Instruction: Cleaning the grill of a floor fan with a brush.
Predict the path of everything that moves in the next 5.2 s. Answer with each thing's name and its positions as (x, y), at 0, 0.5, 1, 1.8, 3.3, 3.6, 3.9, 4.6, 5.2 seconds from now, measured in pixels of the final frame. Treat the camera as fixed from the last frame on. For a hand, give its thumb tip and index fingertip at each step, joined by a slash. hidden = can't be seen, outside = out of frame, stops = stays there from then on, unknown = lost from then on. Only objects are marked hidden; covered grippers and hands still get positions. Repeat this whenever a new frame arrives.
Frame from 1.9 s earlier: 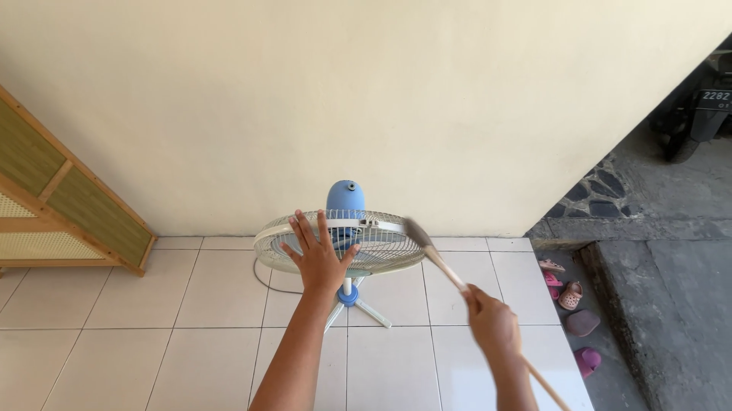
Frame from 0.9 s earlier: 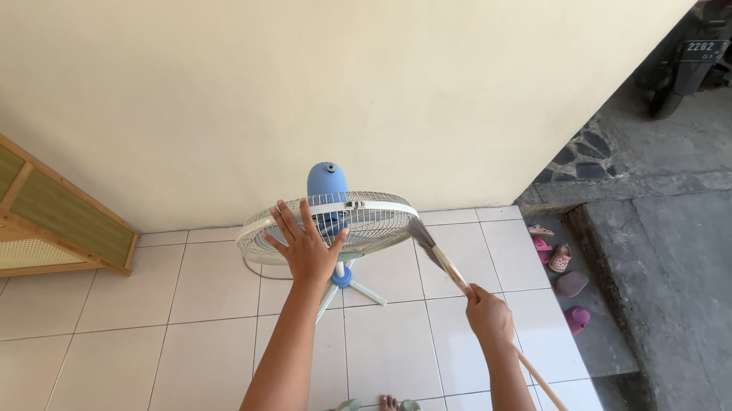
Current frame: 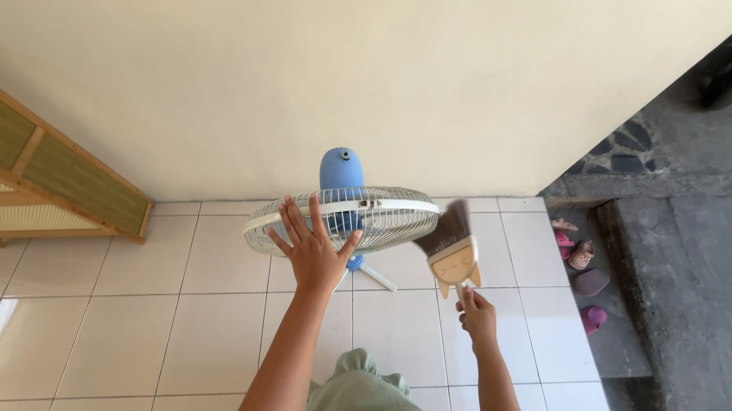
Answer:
long-handled beige brush with dark bristles: (455, 266) (397, 277) (413, 270) (383, 277) (381, 272) (344, 286) (397, 252) (332, 256) (306, 268)
left hand: (361, 233)/(311, 197) (352, 235)/(328, 198) (350, 239)/(336, 199) (352, 240)/(332, 201) (264, 258)/(238, 224) (254, 273)/(229, 244) (248, 278)/(221, 251) (221, 293)/(198, 271) (230, 294)/(207, 273)
right hand: (465, 290)/(455, 296) (408, 292)/(401, 298) (417, 285)/(406, 296) (391, 290)/(381, 296) (398, 309)/(406, 294) (362, 315)/(367, 296) (397, 287)/(393, 282) (340, 291)/(347, 292) (323, 305)/(323, 282)

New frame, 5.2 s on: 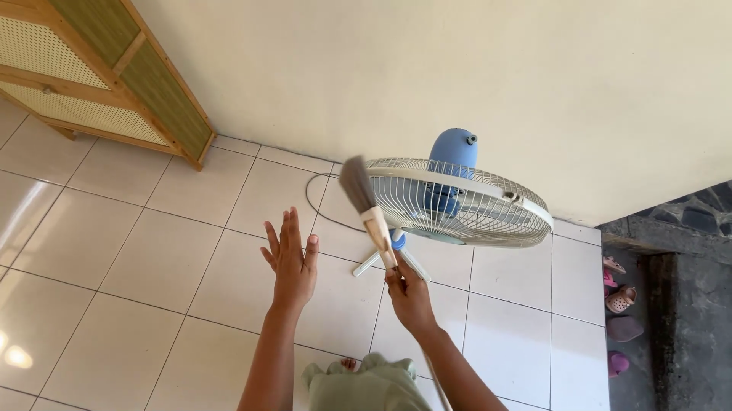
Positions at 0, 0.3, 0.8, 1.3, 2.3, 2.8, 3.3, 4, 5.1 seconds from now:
long-handled beige brush with dark bristles: (379, 232) (375, 248) (372, 248) (411, 267) (378, 258) (427, 267) (378, 261) (424, 268) (463, 287)
left hand: (315, 235)/(292, 209) (323, 232)/(301, 204) (376, 211)/(360, 174) (406, 201)/(389, 170) (409, 207)/(385, 175) (406, 207)/(384, 177) (405, 209)/(384, 177) (405, 210)/(382, 178) (401, 207)/(378, 176)
right hand: (388, 273)/(391, 250) (390, 279)/(391, 259) (380, 277)/(381, 253) (413, 295)/(422, 287) (372, 284)/(380, 274) (429, 296)/(436, 289) (379, 289)/(384, 275) (425, 297)/(436, 285) (465, 322)/(465, 313)

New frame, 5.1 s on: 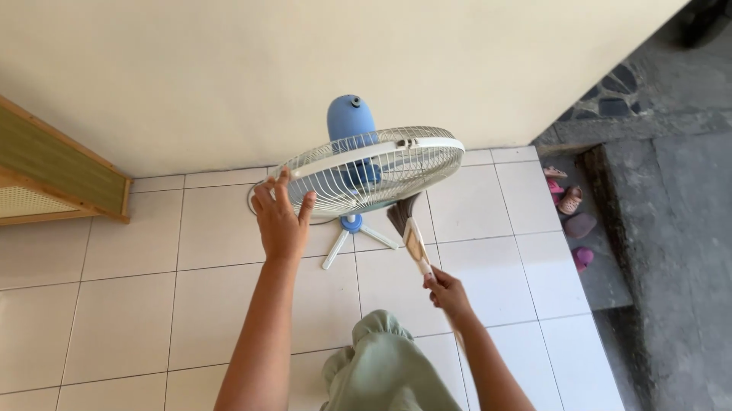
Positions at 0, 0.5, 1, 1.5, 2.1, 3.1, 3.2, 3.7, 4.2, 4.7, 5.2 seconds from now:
long-handled beige brush with dark bristles: (415, 244) (426, 230) (395, 253) (405, 226) (405, 220) (344, 231) (328, 236) (300, 222) (299, 237) (353, 244) (328, 237)
left hand: (317, 193)/(284, 171) (314, 194)/(280, 169) (304, 192)/(279, 168) (300, 194)/(276, 167) (300, 193)/(278, 166) (235, 190)/(227, 169) (233, 196)/(224, 174) (209, 215)/(199, 194) (251, 189)/(248, 163) (302, 190)/(294, 161) (305, 188)/(303, 160)
right hand: (426, 276)/(425, 268) (440, 275)/(444, 258) (423, 295)/(427, 271) (421, 269)/(426, 248) (418, 268)/(427, 246) (363, 273)/(366, 251) (350, 270)/(354, 250) (324, 259)/(326, 236) (325, 264)/(319, 245) (375, 266)/(371, 250) (352, 258)/(342, 241)

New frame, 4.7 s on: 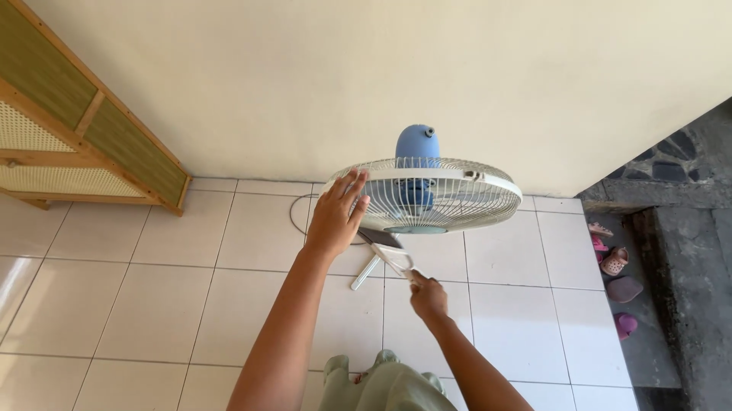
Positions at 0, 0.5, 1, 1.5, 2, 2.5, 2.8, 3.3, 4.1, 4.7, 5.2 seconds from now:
long-handled beige brush with dark bristles: (395, 259) (373, 247) (428, 253) (408, 253) (375, 250) (407, 259) (386, 225) (409, 235) (426, 218) (442, 235) (451, 249)
left hand: (369, 198)/(365, 170) (373, 196)/(375, 171) (376, 197)/(375, 170) (374, 198)/(374, 171) (370, 200)/(371, 176) (350, 224)/(339, 194) (310, 249)/(290, 223) (322, 260)/(306, 238) (334, 251)/(318, 227) (349, 238)/(334, 212) (358, 237)/(343, 213)
right hand: (413, 284)/(411, 268) (393, 272)/(386, 253) (436, 282)/(438, 267) (428, 278)/(426, 264) (397, 274)/(393, 256) (433, 282)/(432, 267) (415, 265)/(412, 245) (444, 263)/(441, 244) (456, 256)/(454, 238) (476, 269)/(473, 250) (485, 279)/(482, 262)

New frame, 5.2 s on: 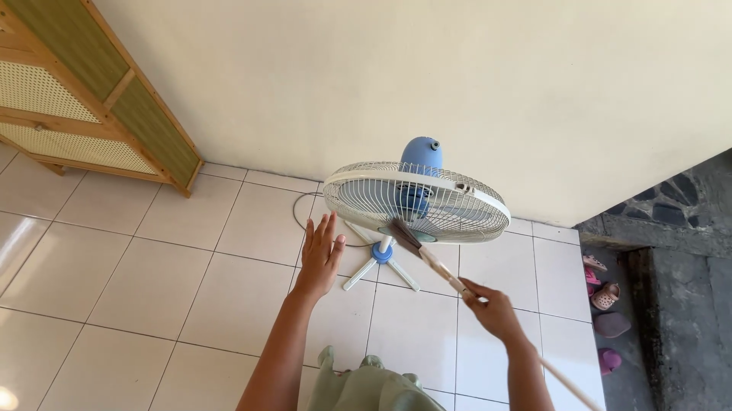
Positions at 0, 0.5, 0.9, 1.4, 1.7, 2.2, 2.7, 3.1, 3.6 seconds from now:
long-handled beige brush with dark bristles: (435, 263) (444, 266) (454, 253) (421, 287) (369, 306) (285, 218) (296, 137) (358, 164) (350, 204)
left hand: (343, 237)/(333, 214) (345, 238)/(335, 216) (344, 238)/(336, 216) (401, 327)/(394, 314) (369, 329)/(360, 313) (297, 237)/(300, 241) (275, 150)/(281, 148) (333, 164)/(333, 169) (329, 199)/(331, 199)
right hand: (463, 296)/(463, 280) (474, 297)/(474, 280) (482, 292)/(482, 276) (437, 326)/(436, 304) (387, 337)/(386, 317) (289, 246)/(296, 222) (416, 191)/(476, 190) (405, 216)/(489, 208) (402, 228)/(493, 228)

